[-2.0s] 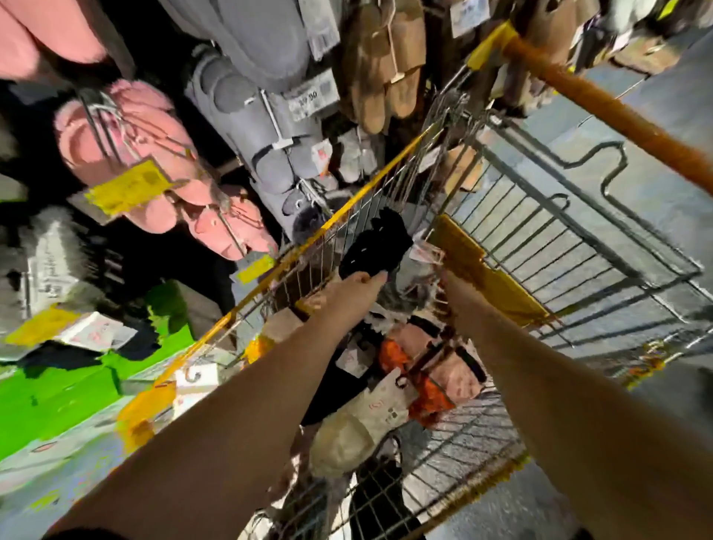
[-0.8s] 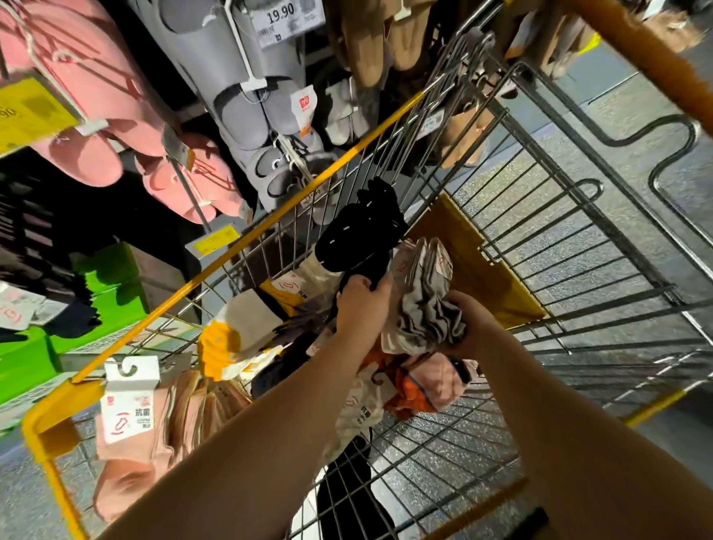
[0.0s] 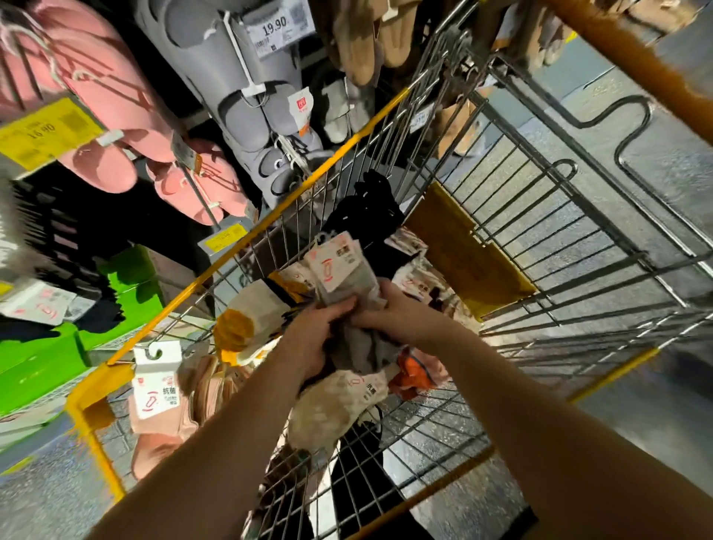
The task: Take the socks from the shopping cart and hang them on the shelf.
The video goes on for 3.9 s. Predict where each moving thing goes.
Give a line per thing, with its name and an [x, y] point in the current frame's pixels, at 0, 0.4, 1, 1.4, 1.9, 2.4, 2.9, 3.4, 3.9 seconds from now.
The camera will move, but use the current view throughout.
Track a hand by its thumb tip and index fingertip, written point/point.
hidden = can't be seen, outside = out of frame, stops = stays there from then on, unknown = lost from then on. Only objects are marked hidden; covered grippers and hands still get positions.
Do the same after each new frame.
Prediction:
grey ankle socks: [351, 312] [297, 311] [289, 315] [290, 323] [225, 352] outside hidden hidden hidden
black ankle socks: hidden [373, 266] [376, 264] [438, 277] [431, 294] [58, 526] hidden hidden hidden
left hand: [359, 301]/[361, 295] [293, 297]/[308, 297] [283, 300]/[291, 291] [284, 309]/[299, 305] [211, 343]/[245, 340] outside unknown
right hand: [341, 317]/[356, 287] [390, 264]/[395, 278] [386, 249]/[389, 257] [451, 264]/[441, 268] [433, 273]/[421, 269] outside/[38, 444] unknown

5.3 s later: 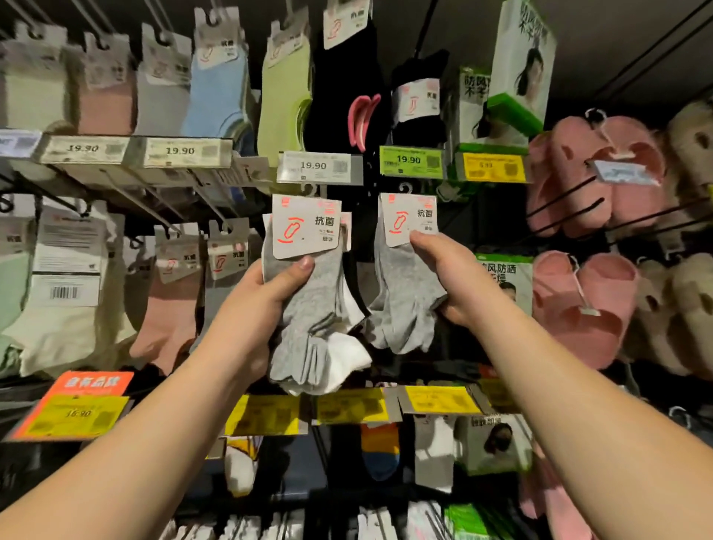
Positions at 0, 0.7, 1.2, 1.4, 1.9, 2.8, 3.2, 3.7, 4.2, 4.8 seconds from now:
grey ankle socks: [405, 276] [398, 277] [386, 285] [392, 291] hidden hidden hidden hidden hidden hidden
grey ankle socks: [306, 298] [340, 292] [334, 302] [331, 302] [351, 298] [407, 274] [405, 267] [387, 289] [387, 289] [401, 261]
white ankle socks: [343, 351] [377, 340] [373, 353] [367, 355] [389, 350] [316, 298] [321, 291] [321, 297] [309, 301] [335, 317]
left hand: [310, 263]/[313, 249] [341, 255]/[337, 238] [337, 269]/[330, 251] [332, 269]/[330, 252] [331, 251]/[339, 256] [290, 249]/[292, 246] [288, 243]/[292, 239] [290, 247]/[295, 243] [279, 252]/[285, 243] [317, 268]/[319, 262]
right hand: [410, 236]/[396, 234] [390, 245]/[384, 249] [393, 265]/[399, 272] [404, 244]/[398, 259] [352, 263]/[357, 261] [418, 251]/[413, 243] [408, 234]/[406, 230] [384, 263]/[388, 265] [400, 274]/[414, 274] [331, 262]/[342, 270]

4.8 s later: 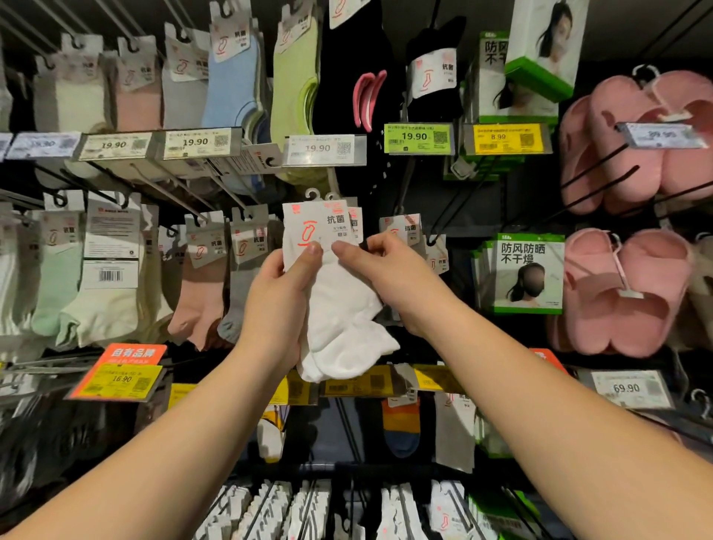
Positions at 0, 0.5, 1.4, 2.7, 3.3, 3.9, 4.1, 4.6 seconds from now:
white ankle socks: [336, 295] [341, 302] [422, 247] [416, 248] [404, 270] [368, 247] stops
black ankle socks: hidden hidden [318, 277] [305, 278] [288, 284] [303, 294] [312, 292] [344, 255]
white ankle socks: hidden hidden hidden hidden hidden hidden [259, 272] [253, 292]
left hand: [318, 248]/[322, 242] [298, 259]/[312, 268] [303, 247]/[286, 249] [290, 248]/[272, 246] [274, 256]/[254, 255] [292, 263]/[257, 250] [264, 255]/[256, 248] [228, 251]/[214, 243]
right hand: [331, 242]/[346, 250] [351, 263]/[340, 260] [429, 210]/[422, 203] [430, 213]/[419, 213] [422, 241]/[439, 244] [303, 262]/[307, 259] [314, 263]/[307, 252] [340, 221]/[338, 213]

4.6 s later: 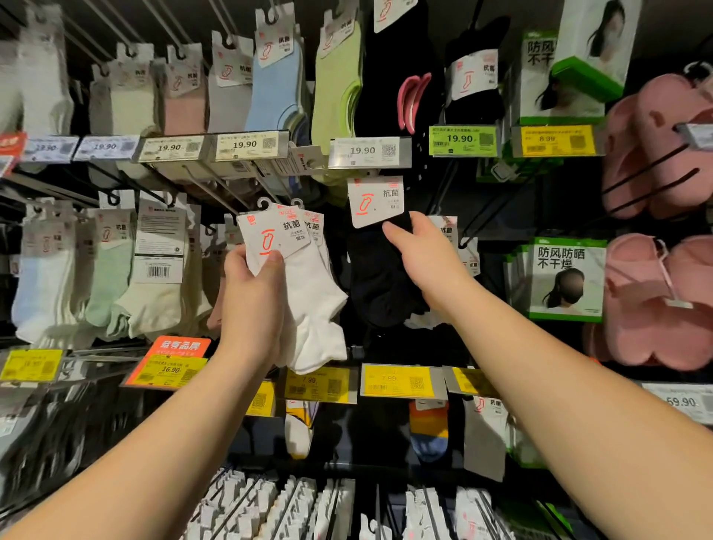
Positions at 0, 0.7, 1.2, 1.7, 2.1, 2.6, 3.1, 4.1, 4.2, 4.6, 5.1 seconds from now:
black ankle socks: [384, 256] [382, 254] [385, 252] [395, 249] [391, 261] [397, 270] [450, 252] [471, 243] [472, 246] [466, 255] [440, 269]
white ankle socks: [297, 289] [299, 289] [299, 289] [301, 288] [300, 289] [303, 293] [336, 292] [363, 285] [363, 284] [365, 286] [379, 290]
left hand: [275, 250]/[261, 242] [282, 245]/[269, 233] [283, 243]/[269, 232] [282, 244]/[271, 231] [280, 242]/[271, 233] [285, 244]/[274, 234] [316, 251]/[311, 238] [343, 243]/[336, 229] [344, 242]/[336, 228] [346, 242]/[338, 230] [360, 247]/[355, 237]
right hand: [382, 222]/[379, 214] [381, 221]/[377, 221] [385, 212]/[388, 201] [394, 217]/[385, 203] [390, 224]/[391, 206] [397, 237]/[410, 213] [457, 224]/[473, 200] [474, 212]/[468, 200] [477, 214]/[473, 203] [471, 220]/[471, 197] [446, 256]/[457, 239]

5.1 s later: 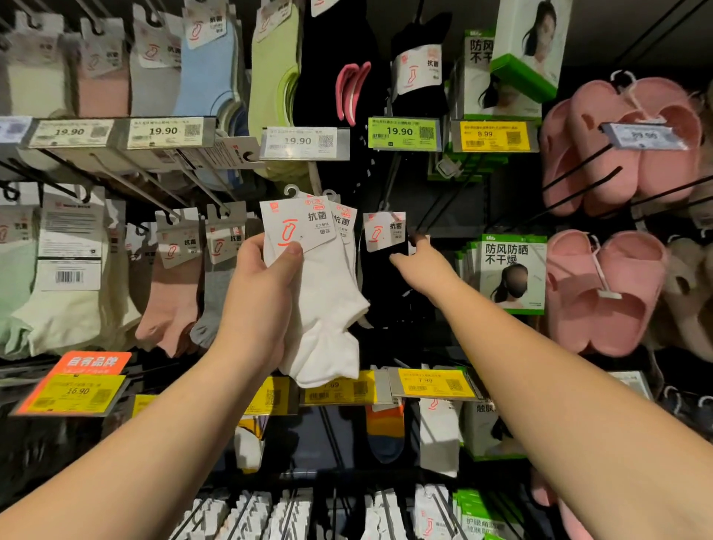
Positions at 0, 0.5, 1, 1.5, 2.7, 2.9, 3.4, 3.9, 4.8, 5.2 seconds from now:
white ankle socks: [319, 292] [349, 290] [391, 274] [403, 242] hidden hidden [391, 313] [391, 313] hidden hidden
white ankle socks: hidden hidden [336, 268] [330, 266] [375, 278] [394, 267] [413, 240] [414, 239] [402, 267] [416, 303]
left hand: [295, 245]/[290, 234] [336, 247]/[321, 230] [321, 242]/[316, 206] [297, 233]/[291, 196] [352, 244]/[332, 216] [375, 237]/[365, 228] [386, 218]/[388, 221] [389, 222]/[387, 230] [368, 267]/[362, 271] [387, 425]/[387, 402]
right hand: [394, 254]/[407, 237] [351, 226]/[360, 238] [402, 224]/[399, 229] [412, 188]/[421, 181] [391, 227]/[368, 239] [395, 223]/[382, 222] [417, 192]/[403, 199] [411, 194]/[398, 205] [417, 240]/[428, 255] [473, 430]/[469, 424]

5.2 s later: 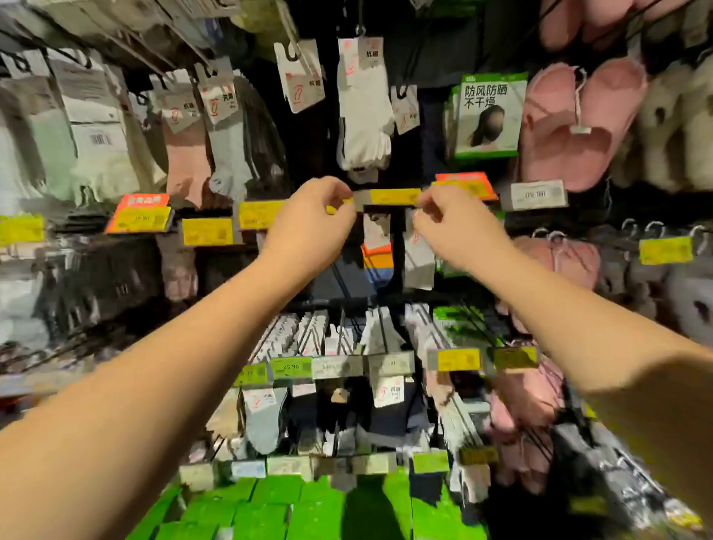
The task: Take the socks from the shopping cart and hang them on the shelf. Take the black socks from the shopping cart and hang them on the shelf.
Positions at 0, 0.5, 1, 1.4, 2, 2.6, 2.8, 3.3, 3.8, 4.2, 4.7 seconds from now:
left hand: [348, 197]/[350, 189] outside/[380, 531] outside outside outside outside outside outside outside outside outside
right hand: [414, 210]/[415, 210] outside outside outside outside outside outside outside outside outside outside

